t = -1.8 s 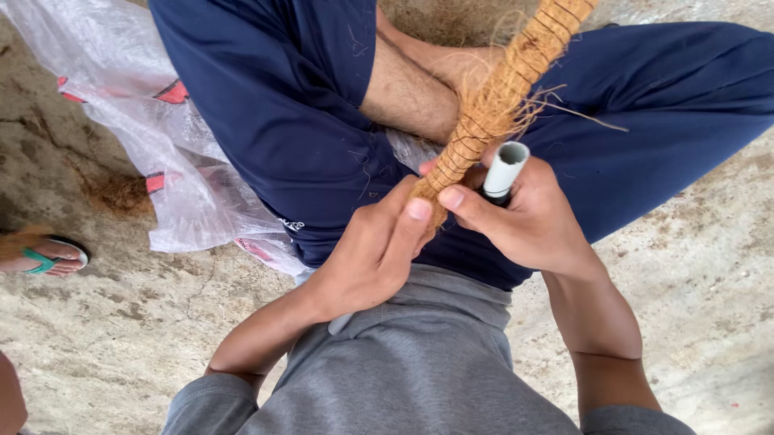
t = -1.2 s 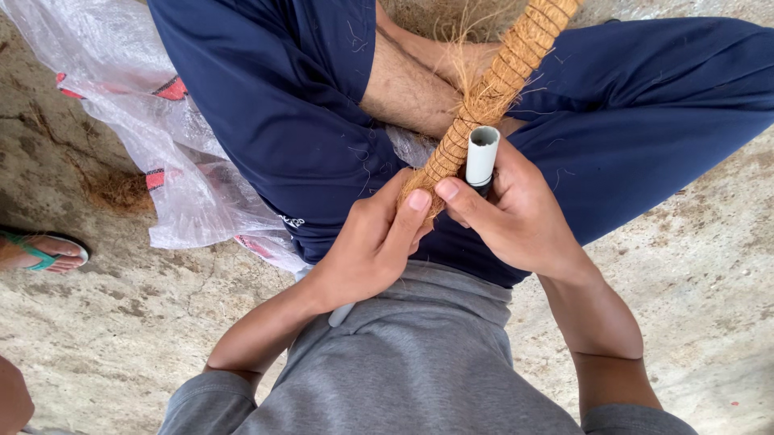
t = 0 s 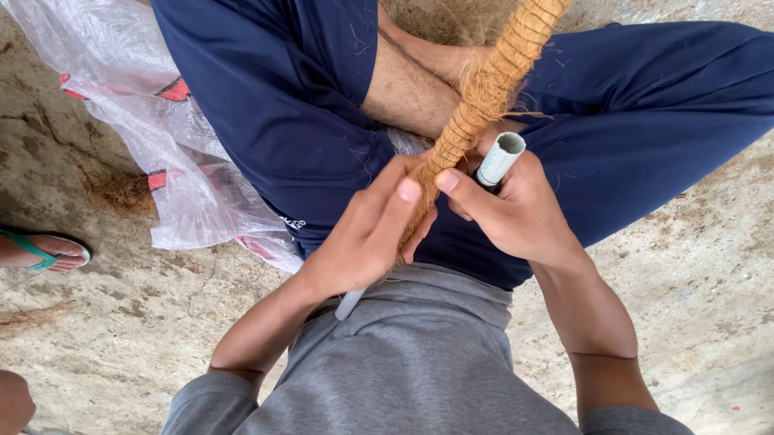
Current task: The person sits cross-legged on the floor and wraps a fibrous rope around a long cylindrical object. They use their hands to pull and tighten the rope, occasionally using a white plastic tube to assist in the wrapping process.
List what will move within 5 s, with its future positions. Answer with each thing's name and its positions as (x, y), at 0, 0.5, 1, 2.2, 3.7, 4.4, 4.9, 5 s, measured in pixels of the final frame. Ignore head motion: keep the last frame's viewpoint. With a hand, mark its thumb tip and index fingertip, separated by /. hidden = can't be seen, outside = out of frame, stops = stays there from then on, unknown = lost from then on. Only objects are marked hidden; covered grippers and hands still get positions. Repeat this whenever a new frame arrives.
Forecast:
coconut-fiber-wrapped pole: (479, 106) (462, 105) (468, 96) (521, 117) (518, 109) (505, 109) (511, 116) (525, 116)
short white plastic tube with black thread: (498, 162) (504, 180) (521, 134) (563, 188) (556, 185) (531, 176) (532, 170) (540, 170)
left hand: (406, 185)/(441, 180) (409, 181)/(434, 201) (403, 163)/(438, 155) (451, 245)/(443, 213) (442, 204)/(416, 178) (449, 182)/(425, 166) (441, 194)/(465, 166) (452, 199)/(477, 184)
right hand: (440, 173)/(428, 162) (444, 184)/(460, 193) (456, 145)/(438, 138) (476, 194)/(473, 163) (476, 170)/(480, 137) (445, 201)/(449, 145) (452, 195)/(446, 156) (455, 195)/(449, 155)

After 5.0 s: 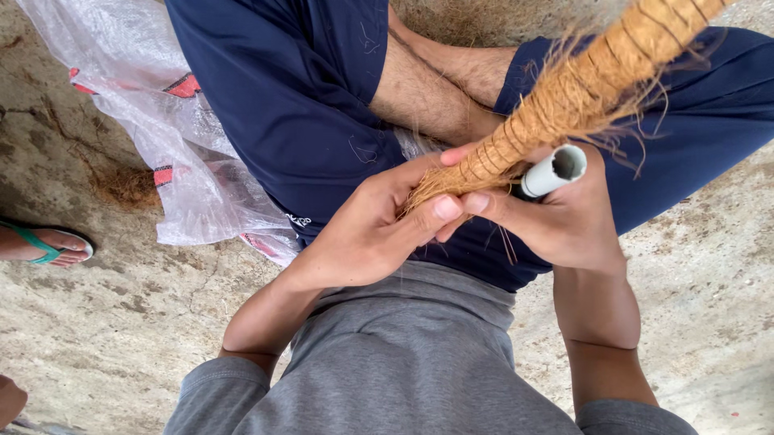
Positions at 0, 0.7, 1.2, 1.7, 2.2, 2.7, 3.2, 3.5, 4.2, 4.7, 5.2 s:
coconut-fiber-wrapped pole: (537, 118) (519, 98) (511, 94) (598, 190) (529, 278) (586, 154) (625, 139) (616, 147) (560, 65) (641, 206) (586, 318)
short white plastic tube with black thread: (550, 173) (532, 162) (521, 162) (503, 122) (511, 175) (465, 290) (543, 274) (573, 220) (633, 140) (590, 112) (603, 187)
left hand: (462, 200)/(486, 185) (442, 174)/(473, 204) (441, 172)/(461, 129) (441, 233)/(445, 225) (460, 289)/(438, 252) (484, 203)/(471, 161) (495, 211)/(509, 179) (484, 220)/(512, 218) (470, 155)/(480, 182) (491, 245)/(503, 239) (491, 303)/(473, 274)
right hand: (464, 196)/(459, 156) (461, 173)/(463, 117) (454, 166)/(445, 153) (485, 141)/(502, 177) (482, 211)/(518, 230) (460, 246)/(487, 257) (500, 232)/(511, 238) (515, 214)/(514, 151) (580, 138)/(550, 149) (565, 135)/(563, 169) (564, 221)/(589, 247)

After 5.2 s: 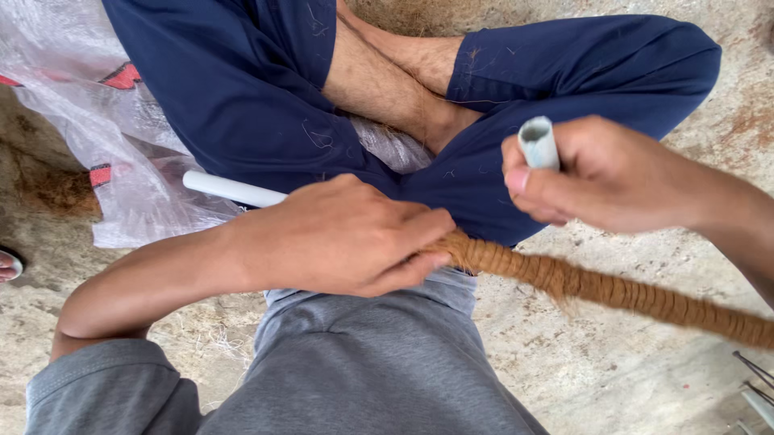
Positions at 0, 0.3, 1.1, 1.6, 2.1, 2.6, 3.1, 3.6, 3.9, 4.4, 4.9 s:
coconut-fiber-wrapped pole: (532, 269) (495, 224) (583, 51) (588, 18) outside outside outside outside outside outside outside
short white plastic tube with black thread: (541, 147) (494, 156) (566, 187) (566, 109) (621, 89) (597, 72) (600, 56) (576, 103) (601, 66) (603, 111) (589, 77)
left hand: (444, 264)/(427, 241) (472, 233)/(447, 205) (455, 133)/(472, 99) (444, 98)/(481, 73) (524, 87)/(509, 77) (465, 74)/(484, 148) (484, 77)/(480, 117) (485, 80)/(487, 157) (513, 85)/(506, 77) (466, 87)/(501, 113) (489, 83)/(495, 100)
right hand: (508, 182)/(533, 207) (479, 193)/(499, 194) (504, 153)/(509, 149) (503, 102)/(486, 67) (563, 64)/(536, 34) (531, 83)/(501, 47) (550, 64)/(533, 52) (514, 106)/(502, 61) (543, 64)/(551, 39) (531, 98)/(555, 115) (528, 77)/(525, 44)

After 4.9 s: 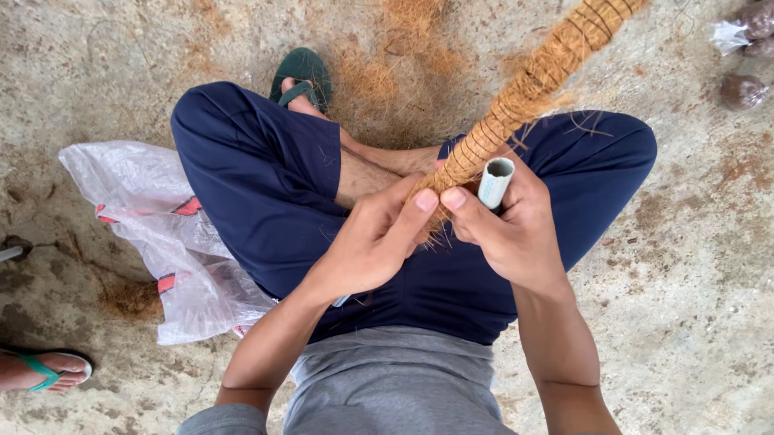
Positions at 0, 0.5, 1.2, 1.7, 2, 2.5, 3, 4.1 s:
coconut-fiber-wrapped pole: (498, 124) (470, 133) (438, 124) (468, 125) (442, 123) (442, 135) (438, 126) (439, 136)
short white plastic tube with black thread: (493, 185) (487, 191) (472, 177) (469, 170) (470, 171) (464, 189) (473, 187) (464, 193)
left hand: (427, 197)/(443, 202) (403, 190)/(415, 240) (392, 187)/(405, 222) (410, 196)/(418, 207) (398, 188)/(415, 217) (390, 187)/(415, 236) (389, 189)/(407, 222) (384, 197)/(406, 232)
right hand: (451, 191)/(448, 169) (446, 202)/(430, 167) (439, 182)/(430, 178) (437, 181)/(438, 166) (439, 186)/(435, 179) (420, 197)/(405, 177) (433, 190)/(433, 182) (430, 199)/(436, 177)

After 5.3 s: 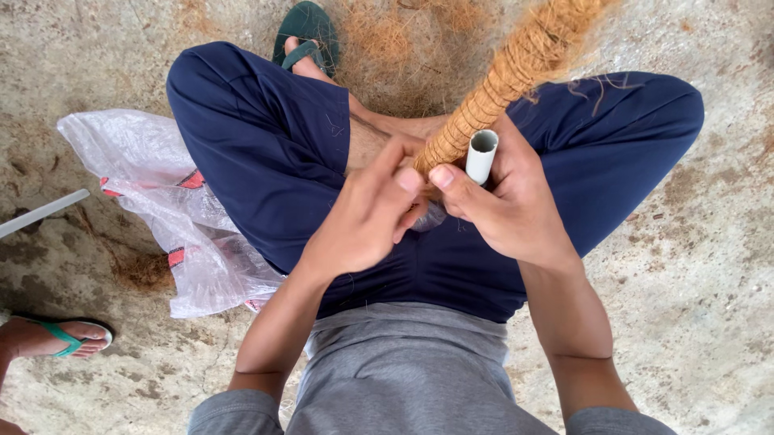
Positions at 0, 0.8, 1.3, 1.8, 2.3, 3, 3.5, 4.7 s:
coconut-fiber-wrapped pole: (489, 101) (466, 98) (454, 97) (474, 100) (442, 89) (470, 113) (431, 91) (454, 111)
short white plastic tube with black thread: (479, 158) (474, 157) (487, 146) (484, 137) (499, 143) (491, 167) (483, 135) (470, 152)
left hand: (406, 174)/(425, 174) (401, 155)/(430, 197) (402, 161)/(422, 195) (408, 165)/(431, 169) (403, 156)/(431, 158) (399, 177)/(422, 218) (389, 154)/(409, 192) (398, 171)/(427, 221)
right hand: (440, 167)/(443, 141) (434, 172)/(430, 145) (450, 161)/(449, 153) (442, 150)/(450, 128) (460, 160)/(453, 159) (446, 188)/(422, 156) (451, 163)/(438, 156) (438, 180)/(411, 161)

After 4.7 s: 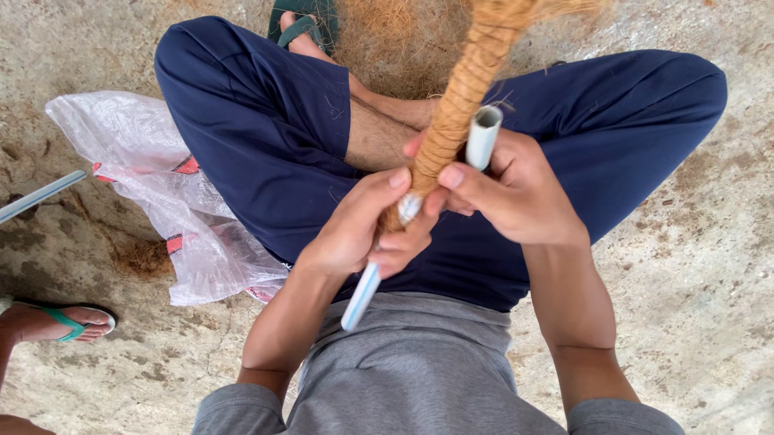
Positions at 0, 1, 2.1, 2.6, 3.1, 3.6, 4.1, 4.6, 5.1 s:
coconut-fiber-wrapped pole: (464, 94) (475, 87) (449, 75) (454, 111) (457, 124) (456, 127) (458, 109) (470, 125) (487, 135)
short white plastic tube with black thread: (481, 139) (504, 136) (446, 170) (449, 190) (450, 201) (449, 203) (458, 187) (449, 207) (468, 185)
left hand: (403, 159)/(433, 213) (415, 167)/(438, 165) (414, 85)/(418, 58) (417, 142)/(445, 106) (395, 153)/(396, 131) (398, 160)/(399, 145) (404, 191)/(400, 137) (417, 188)/(397, 163) (448, 193)/(443, 184)
right hand: (446, 169)/(416, 149) (463, 166)/(430, 124) (422, 198)/(408, 185) (423, 223)/(398, 208) (427, 234)/(403, 219) (423, 235)/(402, 217) (429, 212)/(420, 194) (427, 220)/(432, 182) (434, 201)/(426, 186)

